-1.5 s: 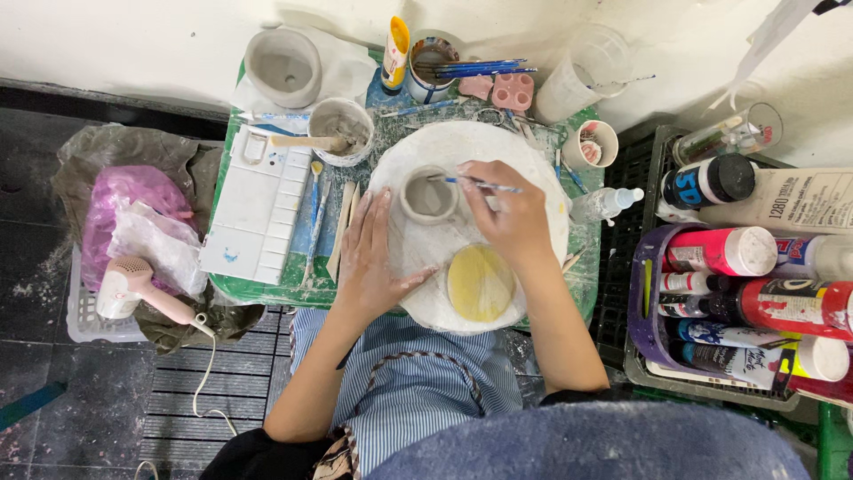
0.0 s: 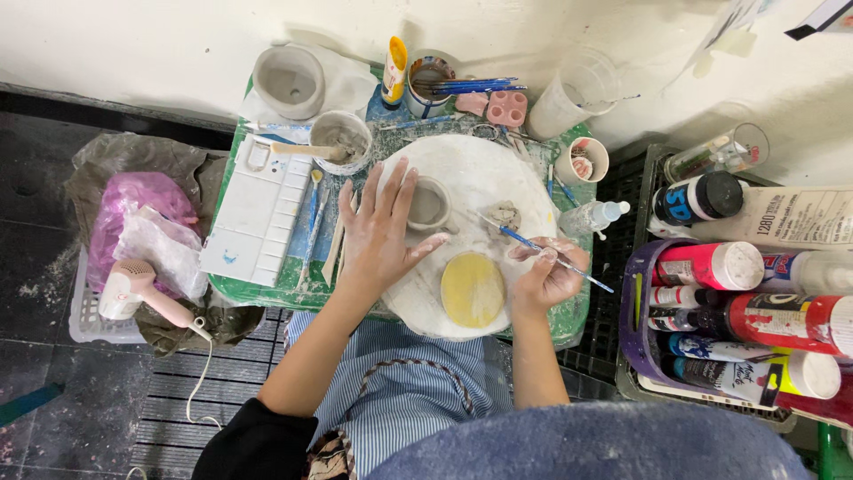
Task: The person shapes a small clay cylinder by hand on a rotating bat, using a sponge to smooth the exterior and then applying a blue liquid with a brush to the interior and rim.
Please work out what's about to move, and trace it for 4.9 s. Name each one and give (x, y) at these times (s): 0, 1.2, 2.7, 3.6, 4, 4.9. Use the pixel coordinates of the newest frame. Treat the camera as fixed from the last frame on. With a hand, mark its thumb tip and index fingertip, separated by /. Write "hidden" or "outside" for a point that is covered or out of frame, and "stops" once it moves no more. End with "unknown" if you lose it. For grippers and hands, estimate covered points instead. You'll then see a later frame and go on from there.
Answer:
thin blue paintbrush: (549, 255) (623, 85) (614, 101) stops
small gray clay cup: (425, 204) (425, 208) (420, 228) (423, 232) (426, 238) (430, 253)
left hand: (445, 239)/(411, 171) (451, 250)/(401, 181) (430, 269)/(394, 196) (438, 271)/(390, 203) (437, 279)/(389, 217) (443, 291)/(403, 213)
right hand: (548, 252)/(559, 245) (623, 77)/(650, 73) (420, 279)/(414, 228) (430, 300)/(439, 258) (410, 315)/(428, 264) (475, 300)/(497, 263)

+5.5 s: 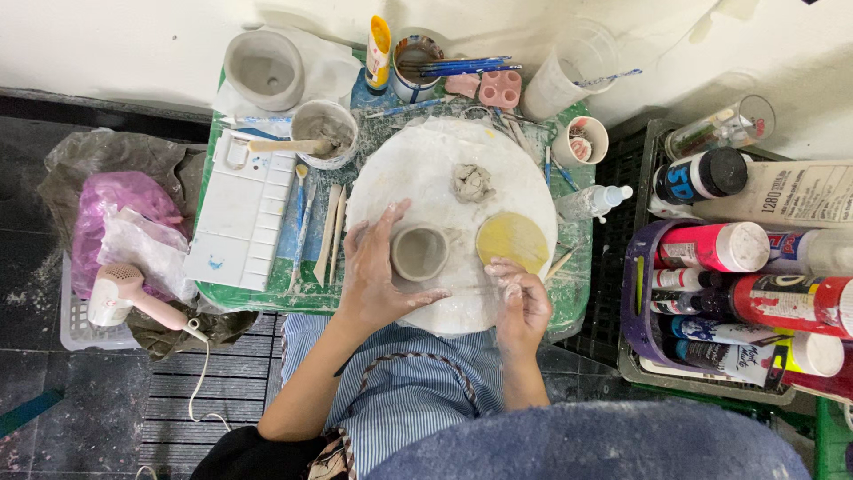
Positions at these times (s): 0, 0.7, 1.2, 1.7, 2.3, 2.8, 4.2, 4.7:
small gray clay cup: (418, 253) (423, 260) (423, 261) (421, 261) (421, 258) (423, 258) (450, 273) (455, 274)
rough gray clay lump: (471, 181) (460, 185) (452, 183) hidden hidden (460, 189) (445, 185) (445, 185)
left hand: (443, 302)/(392, 208) (453, 306)/(388, 224) (457, 310)/(393, 232) (451, 298)/(392, 226) (451, 295)/(394, 225) (447, 291)/(404, 224) (467, 324)/(438, 238) (468, 330)/(441, 242)
right hand: (509, 287)/(503, 284) (443, 186)/(471, 159) (439, 181)/(455, 163) (429, 258)/(422, 196) (424, 241)/(408, 205) (464, 201)/(452, 167) (475, 249)/(483, 220) (459, 277)/(474, 239)

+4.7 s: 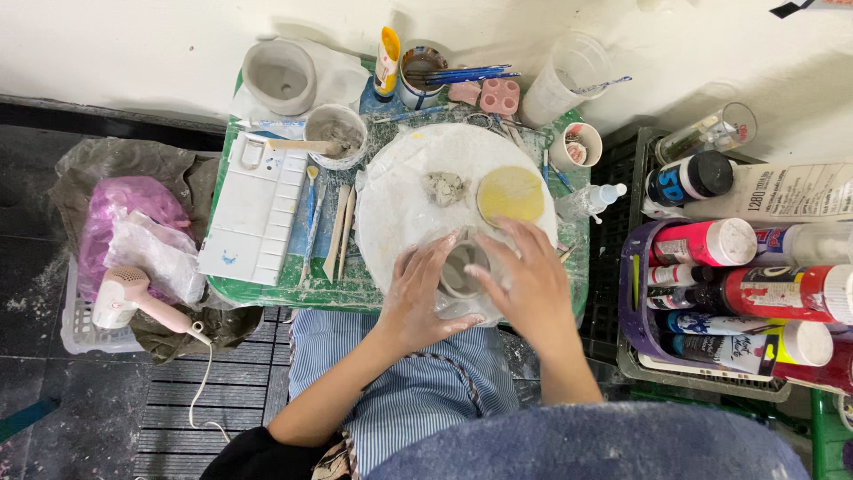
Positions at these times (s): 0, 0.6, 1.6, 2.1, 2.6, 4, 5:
small gray clay cup: (464, 269) (460, 272) (464, 267) (466, 261) (466, 260) (425, 245) (435, 251)
left hand: (476, 324)/(451, 237) (470, 318)/(450, 239) (473, 304)/(450, 232) (475, 296)/(451, 222) (478, 293)/(449, 218) (395, 242)/(436, 200) (431, 266)/(447, 211)
right hand: (468, 272)/(482, 235) (453, 291)/(468, 237) (505, 272)/(497, 244) (502, 269)/(493, 246) (516, 270)/(510, 247) (509, 266)/(507, 246) (447, 299)/(460, 258)

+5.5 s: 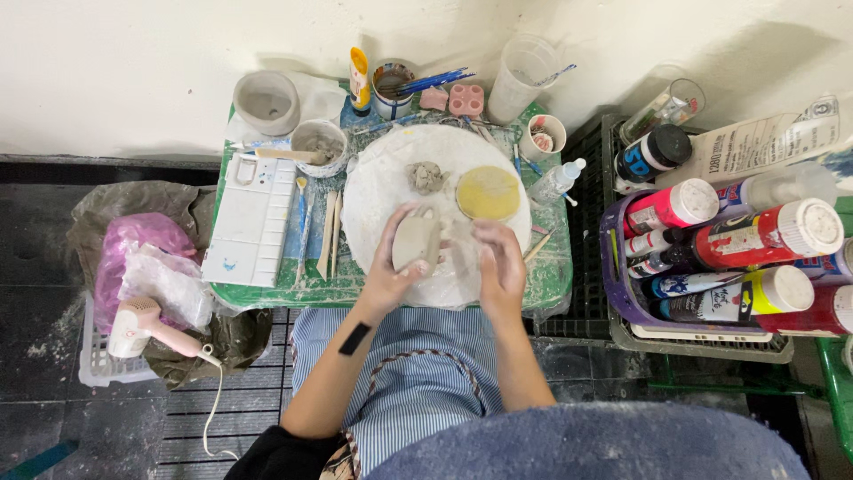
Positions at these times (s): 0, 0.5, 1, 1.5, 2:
small gray clay cup: (414, 241) (398, 247) (432, 244) (439, 248) (438, 249)
rough gray clay lump: (425, 177) (428, 176) (509, 216) (508, 246) (513, 218)
left hand: (427, 266)/(411, 206) (427, 273)/(383, 195) (444, 287)/(397, 202) (455, 285)/(442, 215) (453, 291)/(439, 211)
right hand: (478, 251)/(478, 231) (422, 191)/(422, 152) (548, 196)/(511, 198) (559, 227)/(512, 240) (554, 220)/(523, 195)

